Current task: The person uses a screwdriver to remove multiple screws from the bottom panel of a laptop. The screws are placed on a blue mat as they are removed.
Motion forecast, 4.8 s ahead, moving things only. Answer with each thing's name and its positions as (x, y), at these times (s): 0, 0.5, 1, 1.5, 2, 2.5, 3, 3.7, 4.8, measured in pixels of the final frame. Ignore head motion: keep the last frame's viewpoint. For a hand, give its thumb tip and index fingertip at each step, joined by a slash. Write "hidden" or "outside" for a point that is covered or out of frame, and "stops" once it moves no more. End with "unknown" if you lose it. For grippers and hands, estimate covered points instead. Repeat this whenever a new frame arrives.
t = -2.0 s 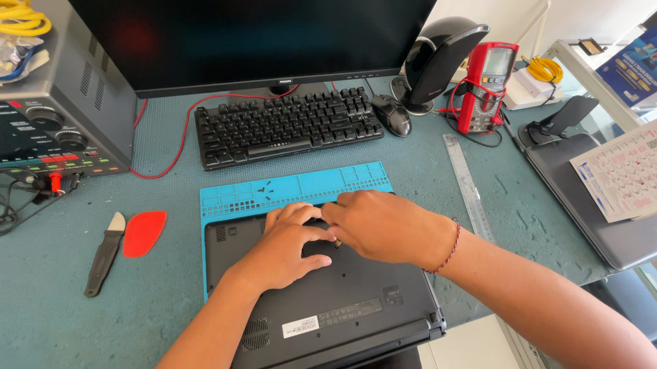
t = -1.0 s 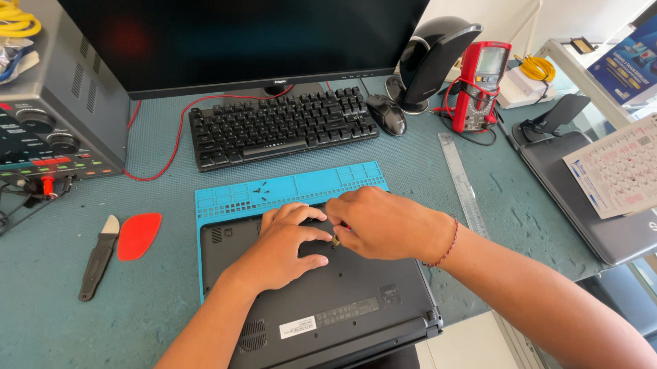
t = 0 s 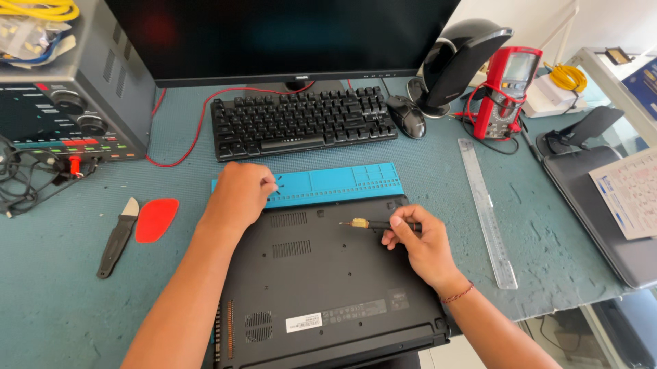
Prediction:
black screwdriver with yellowish collar: (381, 224) (378, 227) (331, 231) (277, 234) (269, 242) (260, 251) hidden hidden hidden
left hand: (272, 189)/(271, 193) (278, 189)/(277, 195) (244, 248)/(252, 238) (247, 259)/(252, 244) (251, 254)/(255, 247) (252, 257)/(235, 249) (252, 257)/(247, 247) (245, 252)/(230, 249) (254, 256)/(235, 248)
right hand: (395, 218)/(391, 221) (392, 221)/(389, 225) (337, 228)/(339, 221) (270, 228)/(284, 230) (260, 242)/(265, 234) (266, 250)/(258, 252) (259, 245)/(262, 234) (274, 248)/(257, 259) (251, 246)/(257, 237)

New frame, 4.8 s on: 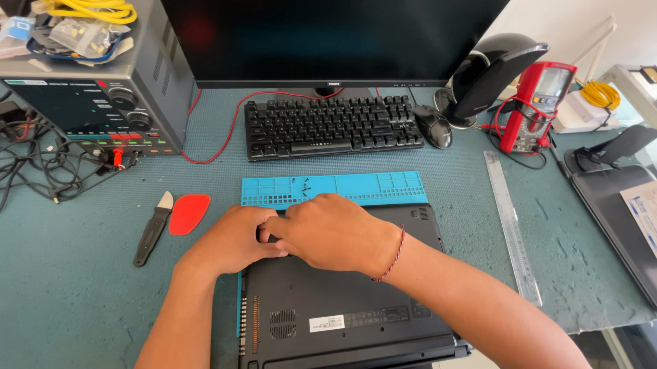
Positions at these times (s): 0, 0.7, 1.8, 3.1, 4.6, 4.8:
black screwdriver with yellowish collar: hidden hidden hidden (302, 236) (348, 217) (346, 224)
left hand: (282, 254)/(265, 245) (281, 252)/(266, 245) (282, 253)/(270, 245) (281, 254)/(274, 243) (293, 217)/(295, 222) (290, 189)/(284, 200)
right hand: (284, 244)/(289, 235) (290, 254)/(281, 233) (295, 247)/(282, 240) (296, 235)/(292, 219) (361, 204)/(361, 206) (357, 210)/(358, 212)

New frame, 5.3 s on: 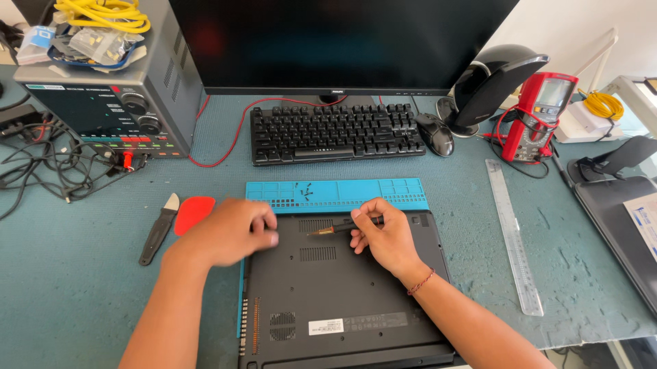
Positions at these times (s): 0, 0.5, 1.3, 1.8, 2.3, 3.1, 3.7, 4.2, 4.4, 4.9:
black screwdriver with yellowish collar: (347, 227) (297, 242) (241, 255) hidden hidden hidden hidden hidden hidden hidden
left hand: (270, 244)/(265, 237) (245, 269)/(246, 250) (242, 269)/(249, 246) (237, 268)/(245, 248) (242, 267)/(249, 247) (239, 265)/(246, 247) (241, 266)/(246, 247) (227, 254)/(248, 247) (234, 262)/(239, 247) (236, 256)/(249, 247)
right hand: (356, 212)/(357, 220) (297, 236)/(302, 233) (245, 256)/(253, 254) (245, 266)/(246, 257) (224, 279)/(238, 260) (227, 274)/(230, 254) (237, 278)/(227, 256) (241, 272)/(235, 267) (259, 275)/(216, 256) (254, 262)/(226, 253)

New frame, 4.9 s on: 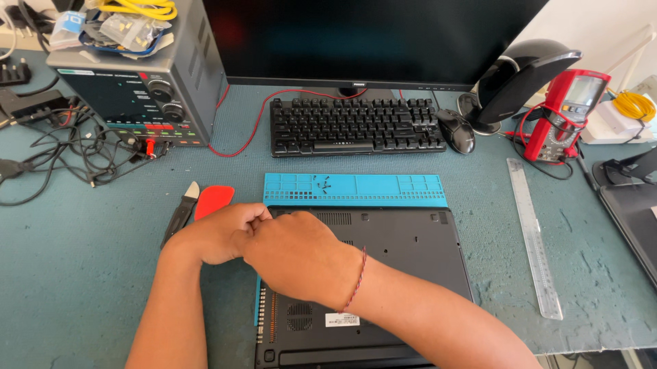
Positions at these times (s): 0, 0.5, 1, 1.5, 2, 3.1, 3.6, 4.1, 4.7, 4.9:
black screwdriver with yellowish collar: hidden hidden hidden hidden hidden (350, 221) (365, 226) (369, 224) (365, 227) (361, 241)
small black screw: hidden hidden hidden hidden hidden (308, 232) (327, 230) hidden hidden hidden
left hand: (256, 245)/(268, 237) (256, 245)/(256, 241) (261, 259)/(262, 243) (259, 255)/(262, 239) (260, 258)/(266, 237) (293, 247)/(295, 241) (317, 233)/(323, 231) (313, 201)/(314, 207) (311, 191)/(305, 199) (304, 260)/(309, 246)
right hand: (276, 252)/(248, 242) (266, 268)/(245, 243) (266, 253)/(261, 241) (253, 252)/(256, 237) (266, 253)/(255, 242) (360, 218)/(360, 215) (378, 221)/(377, 222) (383, 219)/(381, 222) (379, 221)/(376, 226) (371, 227)/(369, 235)

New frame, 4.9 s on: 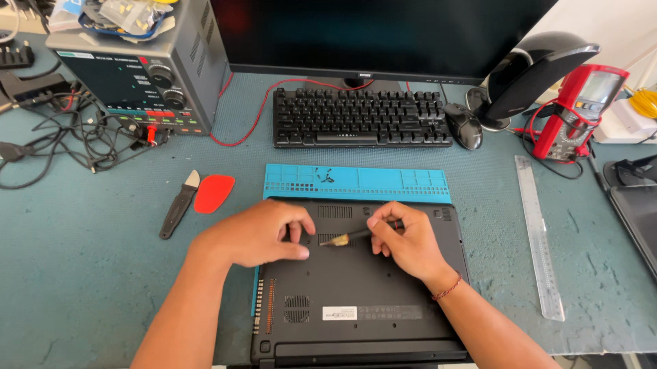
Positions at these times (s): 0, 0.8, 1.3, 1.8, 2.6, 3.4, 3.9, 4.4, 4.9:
black screwdriver with yellowish collar: (361, 235) (316, 264) hidden hidden hidden hidden hidden hidden hidden
left hand: (302, 252)/(308, 238) (299, 242)/(300, 234) (292, 256)/(299, 238) (292, 252)/(299, 238) (299, 263)/(296, 241) (290, 252)/(299, 245) (293, 256)/(300, 242) (300, 284)/(307, 257) (299, 289)/(310, 272)
right hand: (372, 221)/(370, 229) (319, 258)/(327, 260) (307, 269)/(317, 261) (304, 272)/(308, 263) (324, 267)/(313, 272) (329, 266)/(306, 271) (324, 260)/(295, 257) (324, 268)/(305, 264) (330, 270)/(305, 267)

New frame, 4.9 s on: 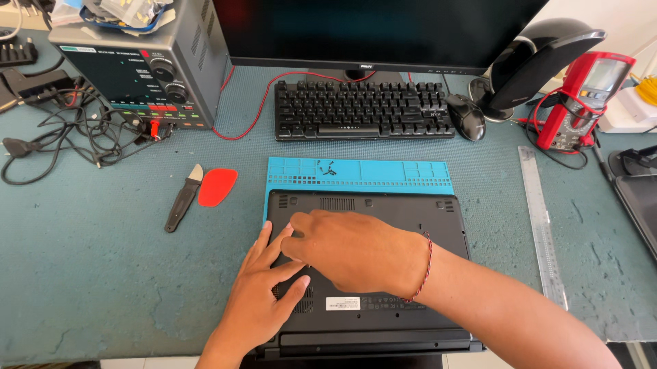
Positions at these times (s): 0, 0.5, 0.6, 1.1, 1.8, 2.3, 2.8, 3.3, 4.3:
left hand: (305, 278)/(314, 262) (303, 279)/(312, 257) (304, 279)/(310, 258) (304, 279)/(311, 258) (303, 279)/(311, 258) (304, 279)/(313, 257) (305, 278)/(310, 258) (304, 277)/(311, 258) (304, 277)/(301, 260)
right hand: (334, 259)/(309, 256) (317, 262)/(302, 247) (301, 256)/(309, 240) (327, 255)/(299, 244) (306, 254)/(306, 242) (324, 257)/(294, 237) (322, 257)/(307, 251) (318, 264)/(306, 258) (346, 222)/(351, 219)

